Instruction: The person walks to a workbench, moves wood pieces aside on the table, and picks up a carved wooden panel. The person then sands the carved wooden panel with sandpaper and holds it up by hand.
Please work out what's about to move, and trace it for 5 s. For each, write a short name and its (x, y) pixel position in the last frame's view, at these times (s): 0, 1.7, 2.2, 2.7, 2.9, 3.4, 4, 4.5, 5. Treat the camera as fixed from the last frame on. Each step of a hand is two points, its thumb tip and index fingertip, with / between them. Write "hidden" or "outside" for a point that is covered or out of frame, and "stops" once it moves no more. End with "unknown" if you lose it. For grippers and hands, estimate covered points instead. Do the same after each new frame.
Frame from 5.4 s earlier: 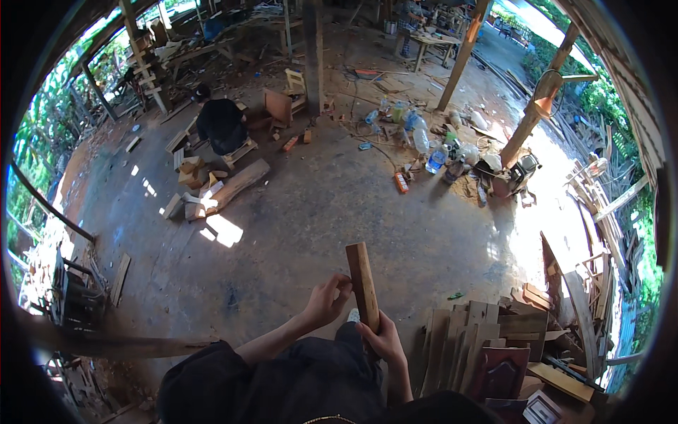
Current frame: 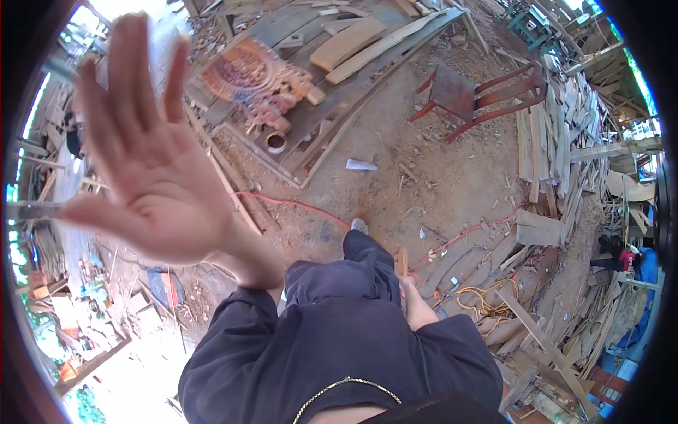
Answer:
narrow reddish wooden stick: (403, 267) (437, 47) (456, 58) (464, 63) (461, 59) (461, 52) (454, 44) (456, 48) (460, 46)
wide curved wooden board: (347, 42) (347, 42) (347, 42) (355, 36) (357, 34) (352, 40) (367, 25) (366, 31) (362, 35)
left hand: (88, 169)/(127, 29) (389, 27)/(379, 25) (379, 42)/(361, 26) (376, 37)/(361, 18) (381, 32)/(366, 16) (378, 36)/(361, 18) (392, 21)/(376, 4) (393, 27)/(378, 10) (386, 32)/(371, 14)
right hand: (396, 274)/(398, 276) (443, 51)/(443, 56) (458, 59)/(457, 63) (466, 64)/(465, 68) (463, 62)/(464, 66) (464, 56)/(466, 59) (459, 49)/(459, 51) (460, 53)/(462, 55) (463, 50)/(466, 53)

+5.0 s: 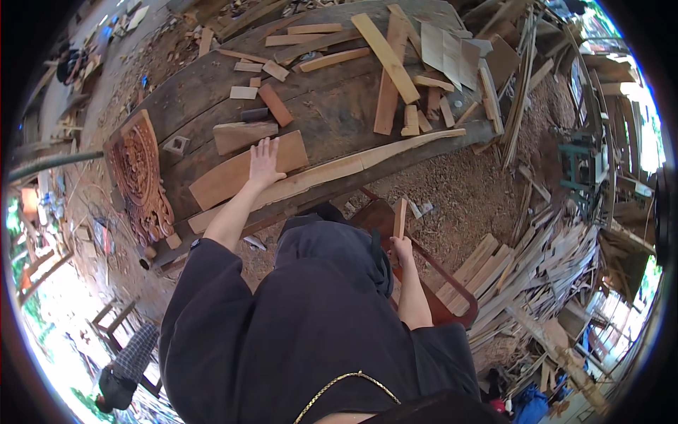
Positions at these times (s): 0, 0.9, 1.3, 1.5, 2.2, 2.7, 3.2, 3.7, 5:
narrow reddish wooden stick: (399, 225) (385, 175) (344, 151) (337, 156) (318, 149) (322, 108) stops
wide curved wooden board: (249, 170) (237, 170) (230, 160) (228, 153) (207, 209) (205, 152) (206, 93) stops
carved wooden panel: (140, 178) (140, 178) (140, 178) (140, 178) (140, 178) (140, 178) (140, 178) (145, 181) (198, 175)
wedge-shaped wooden block: (244, 136) (244, 136) (244, 136) (244, 136) (244, 136) (234, 93) (237, 84) stops
small dark block: (254, 114) (254, 114) (254, 114) (254, 114) (254, 114) (250, 81) (257, 77) stops
left hand: (283, 177)/(276, 138) (230, 196)/(220, 158) (231, 183)/(217, 149) (239, 172)/(224, 142) (238, 220)/(213, 209) (230, 155)/(205, 153) (168, 206)/(166, 227) (184, 231)/(179, 235) (235, 215)/(227, 227)
right hand: (393, 238)/(396, 240) (381, 192)/(390, 185) (344, 170)/(358, 155) (332, 169)/(349, 151) (310, 160)/(334, 144) (309, 126)/(334, 107) (318, 136)/(339, 116) (336, 167)/(350, 158) (357, 170)/(365, 171)

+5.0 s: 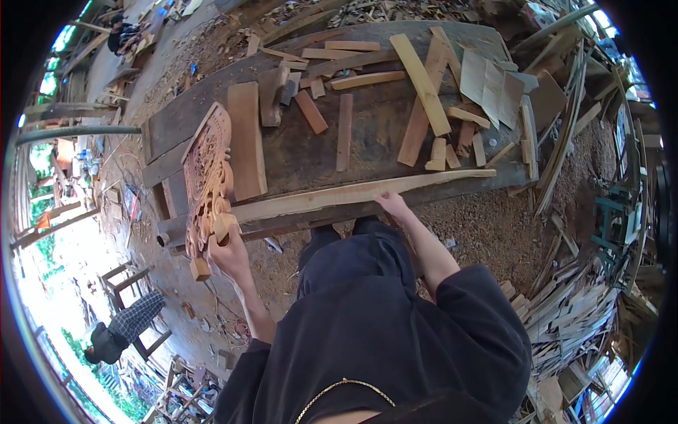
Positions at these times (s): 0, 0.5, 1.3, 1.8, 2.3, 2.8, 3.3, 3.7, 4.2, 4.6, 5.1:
carved wooden panel: (209, 180) (242, 184) (236, 177) (246, 173) (247, 172) (234, 175) stops
small dark sandpaper piece: hidden (401, 173) hidden hidden (329, 119) (258, 156) (267, 146) (272, 140) (268, 148) (268, 146) (266, 153)
left hand: (234, 224)/(226, 232) (315, 228)/(303, 239) (306, 240)/(293, 247) (276, 260)/(266, 260) (256, 256)/(247, 256) (237, 192)/(219, 199) (234, 183)/(222, 183) unknown
right hand: (374, 197)/(383, 199) (394, 174)/(401, 176) (423, 134)/(426, 139) (453, 136)/(457, 132) (332, 124)/(335, 114) (263, 166)/(255, 155) (275, 154)/(264, 144) (285, 142)/(267, 137) (283, 144)/(264, 142) (282, 148)/(269, 146) (280, 140)/(264, 140)

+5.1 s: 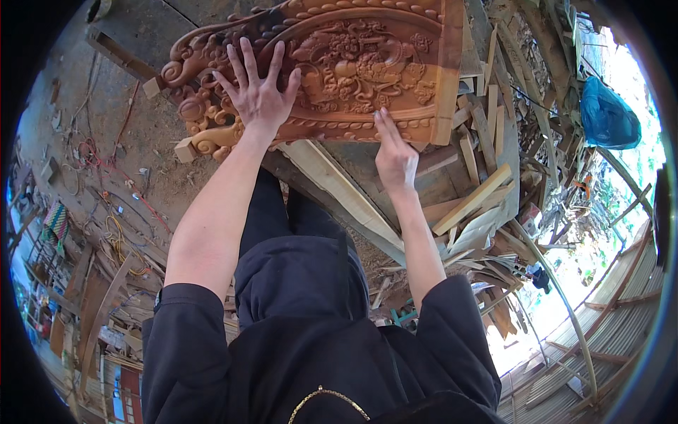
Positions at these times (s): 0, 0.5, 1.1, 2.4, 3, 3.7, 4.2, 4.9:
small dark sandpaper piece: (380, 111) (410, 98) (403, 97) (387, 119) (399, 118) (457, 143) (449, 140) (398, 134)
left hand: (298, 70)/(284, 43) (346, 55)/(334, 22) (388, 52)/(386, 16) (389, 56)/(386, 21) (390, 56)/(386, 22) (391, 58)/(386, 24) (220, 128)/(178, 122) (203, 145)/(183, 144)
right hand: (409, 134)/(406, 109) (410, 111)/(414, 102) (410, 106)/(408, 99) (393, 122)/(402, 109) (402, 121)/(411, 109) (456, 138)/(459, 137) (442, 132)/(446, 132) (391, 132)/(397, 127)

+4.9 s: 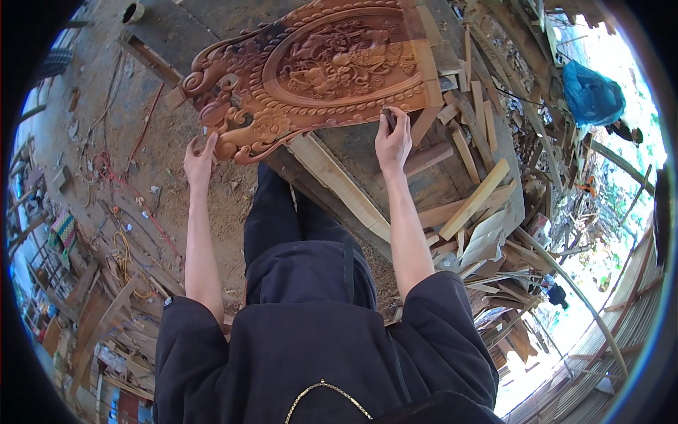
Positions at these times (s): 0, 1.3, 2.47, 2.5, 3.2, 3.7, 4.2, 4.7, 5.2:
small dark sandpaper piece: (389, 118) (388, 118) (385, 113) (385, 113) (414, 108) (365, 127) hidden hidden hidden
left hand: (216, 135)/(198, 139) (216, 134)/(204, 142) (217, 136)/(208, 146) (217, 135)/(208, 146) (217, 135)/(208, 146) (215, 134)/(211, 143) stops
right hand: (382, 116)/(388, 111) (377, 119)/(383, 116) (394, 111)/(400, 113) (395, 110)/(401, 112) (411, 110)/(420, 105) (366, 140)/(383, 116) (360, 143)/(368, 126) (363, 137)/(375, 125) (352, 142)/(363, 127)

